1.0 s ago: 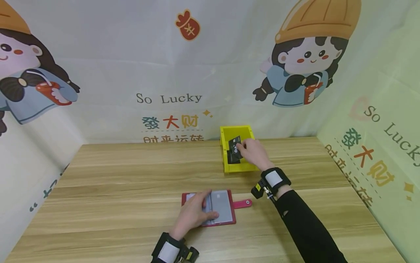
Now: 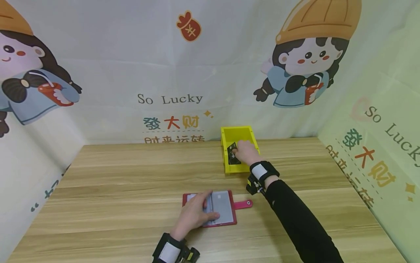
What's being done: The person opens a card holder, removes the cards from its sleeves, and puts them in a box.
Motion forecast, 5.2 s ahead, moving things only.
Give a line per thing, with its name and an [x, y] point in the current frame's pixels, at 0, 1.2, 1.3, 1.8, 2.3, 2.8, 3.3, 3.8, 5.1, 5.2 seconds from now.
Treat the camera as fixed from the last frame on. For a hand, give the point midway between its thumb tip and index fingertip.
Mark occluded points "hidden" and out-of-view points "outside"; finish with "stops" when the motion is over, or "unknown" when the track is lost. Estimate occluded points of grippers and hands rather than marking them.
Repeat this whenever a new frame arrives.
right hand: [228, 151] [230, 154] [231, 155] [232, 157] [231, 156] [231, 152] [230, 155] [223, 170] [218, 188] [216, 189]

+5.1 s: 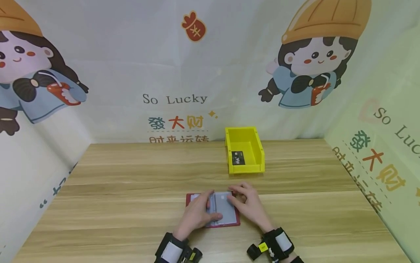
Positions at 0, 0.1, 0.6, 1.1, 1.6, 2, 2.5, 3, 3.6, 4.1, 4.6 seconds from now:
left hand: [213, 198] [213, 198] [213, 198] [213, 197] [212, 198] [212, 197] [211, 191] [200, 196] [193, 193] [199, 198] [208, 202]
right hand: [221, 188] [220, 190] [219, 193] [222, 191] [222, 196] [219, 194] [215, 196] [210, 201] [209, 203] [212, 200] [216, 201]

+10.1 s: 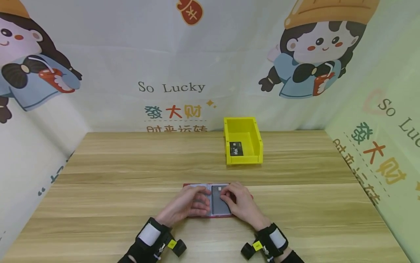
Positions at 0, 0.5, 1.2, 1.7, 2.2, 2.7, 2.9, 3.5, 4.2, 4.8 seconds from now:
plain black chip card: [221, 200] [221, 200] [221, 200] [221, 200] [221, 200] [216, 200] [212, 200] [207, 200] [202, 199] [213, 198]
left hand: [204, 187] [204, 187] [205, 182] [206, 191] [206, 195] [202, 193] [199, 194] [194, 194] [190, 193] [200, 191]

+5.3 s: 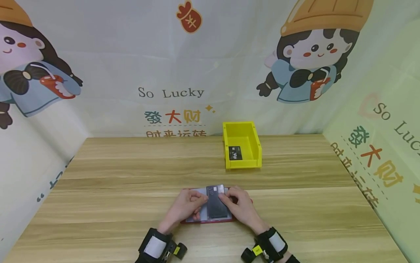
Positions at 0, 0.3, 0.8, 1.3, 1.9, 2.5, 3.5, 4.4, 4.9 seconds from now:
plain black chip card: [217, 202] [218, 201] [221, 198] [222, 196] [230, 182] [237, 166] [240, 148] [235, 147] [235, 150]
right hand: [216, 194] [217, 193] [219, 191] [221, 189] [228, 177] [235, 163] [236, 146] [232, 146] [229, 148]

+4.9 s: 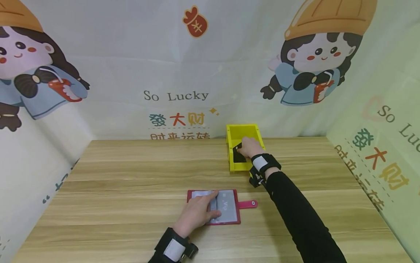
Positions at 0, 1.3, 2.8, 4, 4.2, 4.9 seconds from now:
right hand: [233, 151] [235, 153] [225, 171] [220, 190] [222, 188] [224, 194]

